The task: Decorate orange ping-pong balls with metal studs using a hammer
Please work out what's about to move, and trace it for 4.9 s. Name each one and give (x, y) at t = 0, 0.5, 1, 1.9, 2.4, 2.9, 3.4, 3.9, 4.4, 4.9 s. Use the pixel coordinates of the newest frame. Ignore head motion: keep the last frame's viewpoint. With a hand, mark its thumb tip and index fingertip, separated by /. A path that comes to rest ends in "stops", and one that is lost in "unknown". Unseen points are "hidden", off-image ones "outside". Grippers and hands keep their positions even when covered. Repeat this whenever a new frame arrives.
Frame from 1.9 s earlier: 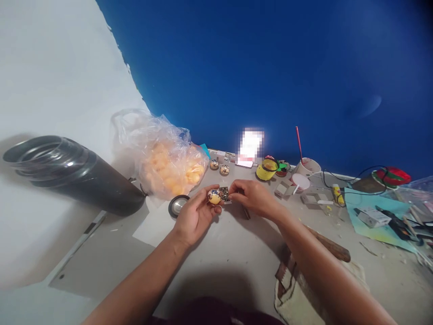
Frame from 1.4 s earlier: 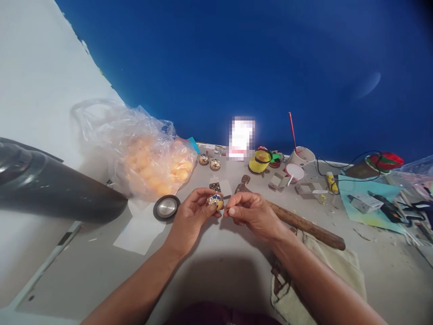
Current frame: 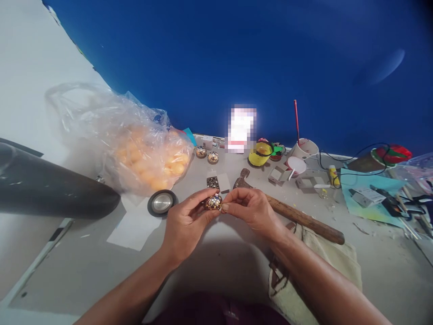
studded orange ping-pong ball: (214, 202) (212, 201) (212, 206) (218, 208) (209, 208) (209, 199) (208, 202) (210, 203) (210, 203) (205, 198)
claw hammer with wooden handle: (286, 210) (286, 210) (286, 210) (286, 210) (286, 210) (285, 212) (268, 216) (269, 216) (273, 214) (292, 201)
left hand: (223, 209)/(216, 192) (220, 208)/(213, 190) (221, 213)/(217, 197) (222, 217)/(218, 193) (211, 207)/(218, 198) (217, 208)/(214, 186) (221, 211)/(220, 194) (220, 212)/(222, 201) (222, 210)/(221, 200) (206, 191)/(211, 192)
right hand: (221, 207)/(223, 207) (222, 209)/(224, 208) (219, 209)/(223, 211) (226, 210)/(231, 209) (241, 187)/(246, 192) (251, 194)/(254, 191) (237, 207)/(232, 195) (238, 206)/(234, 195) (239, 203)/(235, 192) (254, 185)/(254, 182)

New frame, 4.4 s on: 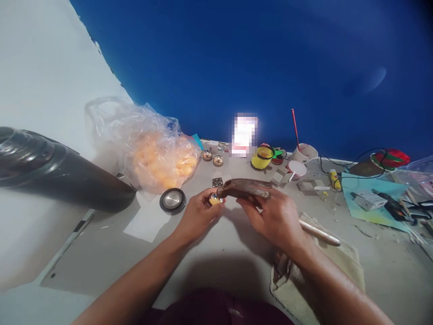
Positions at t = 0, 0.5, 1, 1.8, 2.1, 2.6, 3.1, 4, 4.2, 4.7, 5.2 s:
studded orange ping-pong ball: (216, 200) (211, 194) (211, 192) (216, 195) (212, 197) (218, 197) (221, 201) (222, 203) (222, 204) (222, 205) (224, 207)
claw hammer with wooden handle: (271, 204) (291, 199) (288, 205) stops
left hand: (226, 205)/(226, 198) (212, 187)/(217, 190) (210, 186)/(217, 188) (217, 192)/(220, 191) (224, 202)/(219, 188) (225, 201)/(222, 188) (228, 208)/(222, 195) (226, 210)/(226, 194) (226, 209)/(227, 193) (227, 211)/(227, 196) (234, 217)/(227, 198)
right hand: (242, 199)/(238, 189) (256, 185)/(256, 183) (251, 194)/(252, 193) (224, 208)/(224, 213) (232, 201)/(229, 200) (232, 201)/(233, 199) (228, 206)/(230, 204) (228, 207)/(229, 207) (228, 207)/(229, 207) (229, 210)/(229, 210) (228, 213)/(235, 208)

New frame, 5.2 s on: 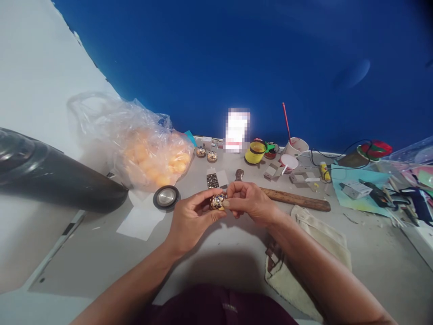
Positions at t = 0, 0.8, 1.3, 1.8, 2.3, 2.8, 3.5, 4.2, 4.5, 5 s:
studded orange ping-pong ball: (218, 202) (210, 198) (204, 197) (202, 191) (204, 188) (205, 186) (208, 190) (208, 190) (207, 189) (205, 185)
claw hammer with wooden handle: (279, 196) (281, 197) (273, 192) (268, 177) (255, 197) (258, 194) (262, 189) (258, 201) (275, 189) (282, 195)
left hand: (228, 211)/(221, 193) (209, 191)/(218, 191) (211, 195)/(214, 190) (209, 195)/(201, 178) (210, 194)/(204, 181) (213, 194)/(205, 180) (216, 197)/(209, 181) (215, 196)/(210, 183) (211, 195)/(212, 178) (200, 186)/(208, 180)
right hand: (222, 207)/(229, 202) (251, 196)/(253, 188) (251, 183)/(253, 186) (250, 179)/(250, 170) (241, 200)/(239, 195) unknown

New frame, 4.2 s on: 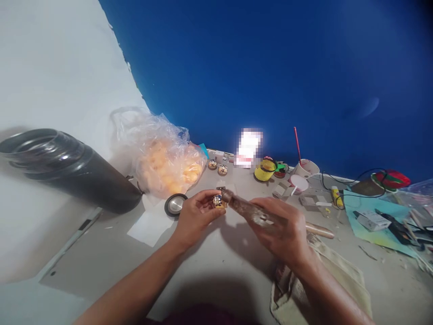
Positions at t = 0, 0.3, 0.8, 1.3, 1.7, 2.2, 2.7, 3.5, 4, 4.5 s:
studded orange ping-pong ball: (219, 202) (220, 201) (217, 197) (218, 199) (209, 192) (209, 191) (213, 195) (216, 196) (216, 199) (218, 204)
claw hammer with wooden handle: (269, 219) (285, 208) (292, 216) (290, 217) stops
small metal stud: hidden hidden hidden hidden hidden hidden (223, 196) (224, 194) (226, 206) (224, 207)
left hand: (225, 209)/(221, 195) (223, 207)/(224, 191) (213, 197)/(220, 192) (219, 201)/(222, 195) (214, 196)/(210, 183) (214, 197)/(209, 184) (219, 200)/(214, 187) (221, 202)/(217, 189) (222, 207)/(215, 191) (218, 207)/(222, 194)
right hand: (253, 216)/(250, 210) (257, 196)/(257, 192) (254, 201)/(256, 200) (253, 202)/(257, 200) (230, 192)/(229, 196) (220, 192)/(221, 195) (228, 198)/(220, 198) (228, 196)/(222, 198) (228, 207)/(229, 206) (224, 210)/(226, 209)

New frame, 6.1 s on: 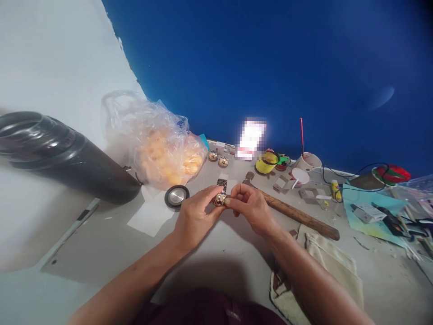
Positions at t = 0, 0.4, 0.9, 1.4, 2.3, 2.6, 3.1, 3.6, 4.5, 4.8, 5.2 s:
studded orange ping-pong ball: (220, 200) (219, 195) (217, 198) (219, 197) (218, 197) (219, 197) (221, 200) (223, 200) (208, 184) (208, 187) (214, 187)
claw hammer with wooden handle: (287, 209) (287, 209) (293, 214) (267, 189) (264, 192) (266, 190) (267, 186) (269, 186) (292, 208) (287, 212) (288, 214)
left hand: (222, 202)/(224, 190) (228, 204)/(226, 187) (219, 190)/(225, 187) (225, 204)/(223, 191) (224, 204)/(224, 191) (221, 204)/(224, 190) (231, 208)/(225, 189) (233, 208)/(230, 189) (212, 182)/(210, 177) (217, 190)/(211, 178) (217, 188)/(215, 182)
right hand: (223, 201)/(232, 204) (235, 191)/(240, 200) (255, 196)/(258, 193) (249, 195)/(244, 186) (247, 200)/(240, 189) (249, 196)/(242, 188) (256, 193)/(247, 186) (257, 195)/(246, 186) (252, 195)/(257, 192) (252, 195)/(255, 193) (226, 187)/(227, 188)

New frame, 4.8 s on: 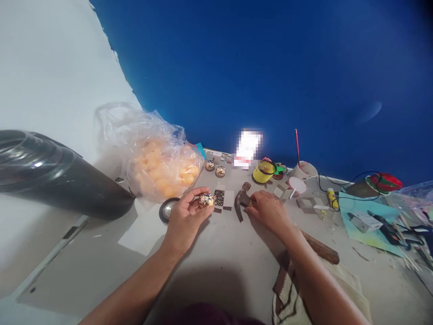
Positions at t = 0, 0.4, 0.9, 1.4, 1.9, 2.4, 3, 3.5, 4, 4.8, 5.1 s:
studded orange ping-pong ball: (206, 200) (211, 202) (205, 198) (205, 197) (205, 198) (207, 198) (212, 205) (213, 207) (213, 209) stops
small metal stud: hidden hidden hidden hidden hidden (217, 186) (226, 208) (221, 212) (221, 213) stops
left hand: (215, 205)/(208, 191) (215, 203)/(212, 196) (201, 189)/(210, 193) (208, 197)/(209, 187) (212, 204)/(207, 189) (213, 203)/(208, 188) (220, 210)/(217, 195) (220, 213)/(218, 197) (221, 215)/(218, 201) (221, 216)/(215, 202) (221, 217)/(216, 204)
right hand: (250, 206)/(253, 204) (224, 198)/(225, 199) (219, 195)/(220, 199) (221, 195)/(221, 197) (216, 192)/(214, 192) (216, 188)/(220, 190) (228, 207)/(228, 209) (220, 212)/(223, 213) (220, 214)/(223, 214) (220, 216)/(223, 217) (219, 217)/(222, 218)

